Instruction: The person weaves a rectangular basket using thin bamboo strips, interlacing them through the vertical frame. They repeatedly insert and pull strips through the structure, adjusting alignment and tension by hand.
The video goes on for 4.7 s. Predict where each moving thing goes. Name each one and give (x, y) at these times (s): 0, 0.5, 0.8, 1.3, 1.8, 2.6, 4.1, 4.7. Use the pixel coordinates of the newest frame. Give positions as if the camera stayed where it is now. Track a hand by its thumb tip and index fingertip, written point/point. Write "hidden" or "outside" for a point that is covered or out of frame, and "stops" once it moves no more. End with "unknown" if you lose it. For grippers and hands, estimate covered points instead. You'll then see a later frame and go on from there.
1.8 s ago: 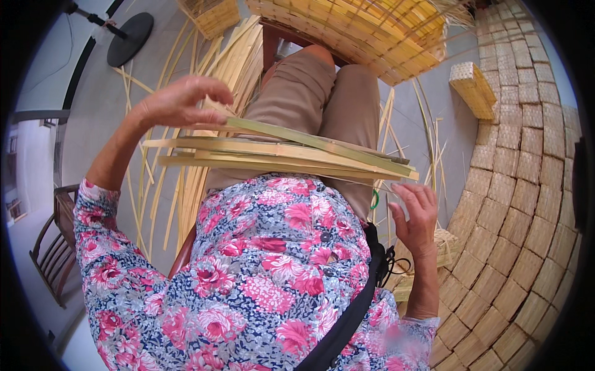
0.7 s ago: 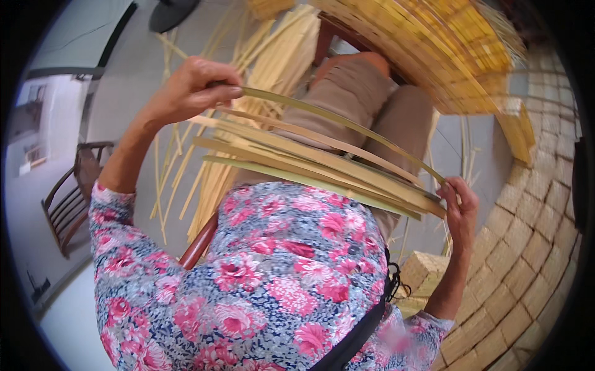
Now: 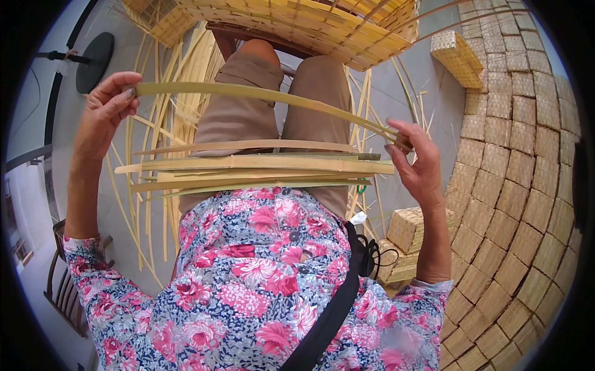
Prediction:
green bamboo strip: (274, 96) (261, 63) (288, 37) (553, 174) (366, 103) (265, 122) (264, 115) hidden
bunch of bamboo strips: (260, 169) (260, 169) (260, 169) (260, 169) (260, 169) (251, 143) (262, 143) (264, 148)
left hand: (130, 90)/(139, 81) (129, 47)/(140, 32) outside unknown
right hand: (397, 146)/(392, 126) (394, 141)/(393, 137) (417, 151)/(416, 146) (470, 143)/(462, 136) (414, 170)/(410, 161) (373, 161)/(372, 151) (383, 155)/(380, 149) (368, 192)/(368, 183)

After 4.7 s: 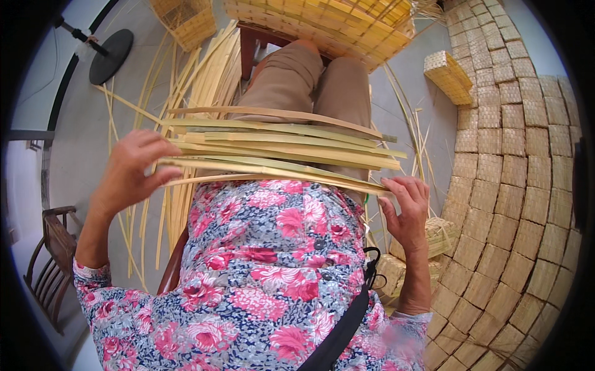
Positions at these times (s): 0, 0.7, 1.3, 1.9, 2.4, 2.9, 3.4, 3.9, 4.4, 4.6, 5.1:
bunch of bamboo strips: (284, 150) (284, 148) (272, 128) (281, 134) (286, 131) (297, 132) (296, 138) (271, 142) (279, 137) stops
yellow-green bamboo strip: hidden hidden hidden hidden hidden hidden hidden (294, 91) (335, 81) (345, 96) (345, 96)
tan bamboo strip: hidden hidden hidden hidden hidden hidden hidden hidden (290, 98) (295, 90) (312, 44)
left hand: (175, 166)/(174, 154) (221, 138)/(233, 96) (219, 88)/(217, 50) (201, 92)/(198, 87) (199, 99)/(202, 100) (190, 91)/(196, 91) (186, 106)/(188, 110) (204, 77)/(205, 67) (200, 64)/(202, 47) (196, 63)/(206, 67) outside
right hand: (389, 193)/(389, 183) (359, 158)/(361, 132) (381, 128)/(380, 119) (379, 126)/(379, 117) (377, 124)/(373, 111) (401, 114)/(395, 102) (397, 146)/(398, 143) (381, 147)/(381, 138) (396, 149)/(392, 139) (399, 144)/(394, 131) (412, 131)/(408, 129)

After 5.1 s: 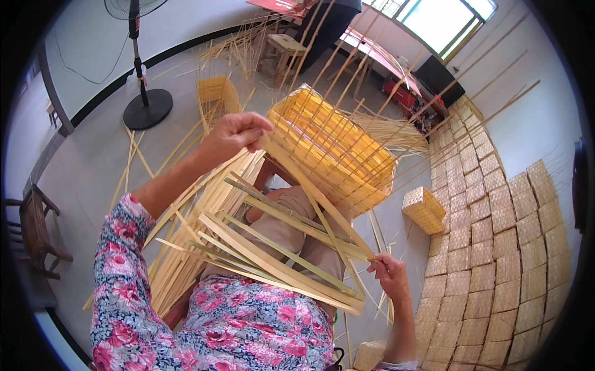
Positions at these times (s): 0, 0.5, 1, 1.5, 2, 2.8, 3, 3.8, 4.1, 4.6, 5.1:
tan bamboo strip: (318, 197) (490, 206) (446, 166) (451, 173) (447, 170) (481, 146) (482, 194) (356, 159) (332, 151) (345, 147) (345, 152)
left hand: (263, 130)/(272, 129) (293, 66)/(294, 63) (323, 102)/(319, 99) (362, 138)/(360, 129) (389, 170)/(389, 162) (374, 195)/(395, 192) (365, 194)/(377, 193) (392, 136)/(399, 102) (286, 41)/(269, 16) (303, 137)/(325, 115) (306, 151)/(322, 126)
right hand: (377, 262)/(374, 260) (422, 223)/(420, 218) (380, 192)/(380, 190) (377, 192)/(378, 192) (370, 191)/(373, 192) (394, 196)/(392, 186) (417, 189)/(414, 183) (394, 185)/(389, 183) (392, 183)/(388, 183) (393, 187)/(390, 185) (397, 190)/(396, 189)

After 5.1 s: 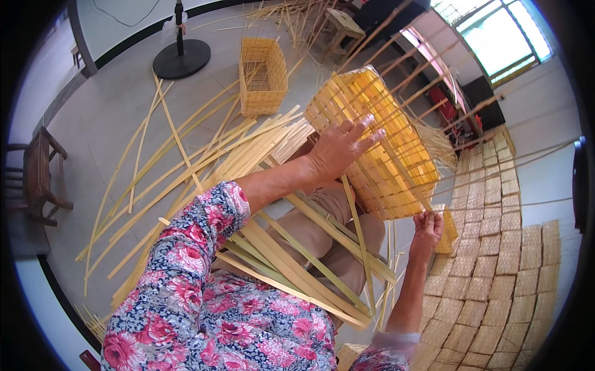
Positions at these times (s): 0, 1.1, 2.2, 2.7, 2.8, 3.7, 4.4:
tan bamboo strip: (395, 162) (396, 165) (393, 164) (397, 184) (400, 188) (392, 177) (394, 177)
left hand: (356, 151)/(382, 131) (359, 137)/(378, 129) (363, 124)/(363, 124) (368, 144)/(369, 142) (372, 148)/(374, 145) (349, 140)/(372, 126) (343, 141)/(373, 126)
right hand: (431, 214)/(430, 213) (425, 211)/(428, 208) (419, 201)/(420, 201) (419, 219)/(420, 218) (421, 222)/(422, 221) (420, 221)/(420, 218) (410, 231)/(429, 218)

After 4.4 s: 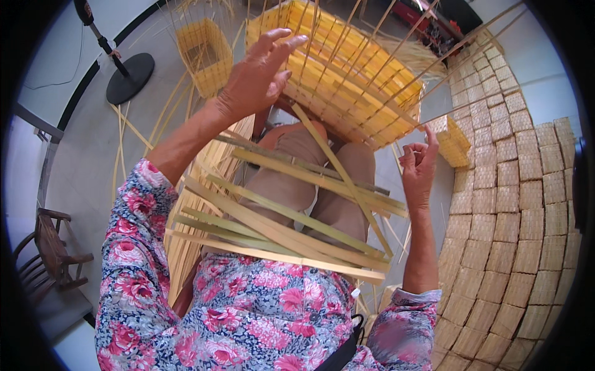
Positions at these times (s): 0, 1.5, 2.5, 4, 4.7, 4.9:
yellow-green bamboo strip: (345, 177) (345, 190) (313, 213) (303, 209) stops
tan bamboo strip: (358, 88) (344, 84) stops
tan bamboo strip: hidden (328, 179) (318, 178) (325, 157) stops
left hand: (284, 72)/(305, 41) (287, 138)/(302, 130) (244, 164)/(242, 159) (241, 118)/(241, 125) stops
right hand: (409, 149)/(427, 128) (378, 197)/(381, 190) (388, 213)/(388, 209) (397, 206)/(395, 206) stops

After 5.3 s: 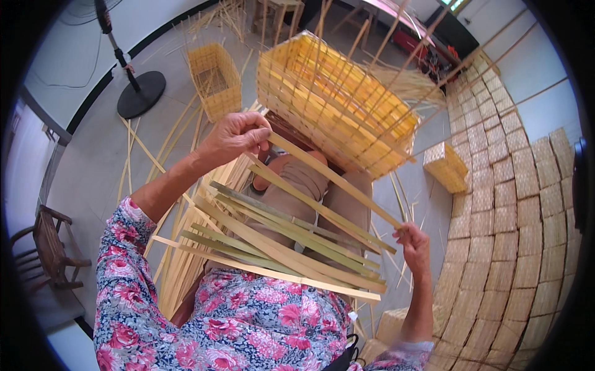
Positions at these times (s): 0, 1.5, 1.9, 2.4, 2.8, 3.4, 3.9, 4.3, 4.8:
tan bamboo strip: (335, 177) (491, 140) (487, 147) (494, 147) (493, 143) (494, 143) (491, 137) (524, 143) hidden
left hand: (267, 130)/(269, 136) (301, 27)/(283, 29) (332, 51)/(322, 33) (360, 54)/(360, 34) (374, 83)/(379, 61) (406, 119)/(413, 111) (411, 132)/(434, 124) (410, 130)/(413, 126) (395, 133)/(399, 128)
right hand: (402, 230)/(397, 230) (426, 158)/(421, 154) (423, 155)/(418, 155) (419, 155)/(414, 155) (416, 153)/(415, 151) (415, 152)/(414, 149) (414, 150)/(412, 148) (443, 159)/(437, 154) (427, 142)/(429, 146)

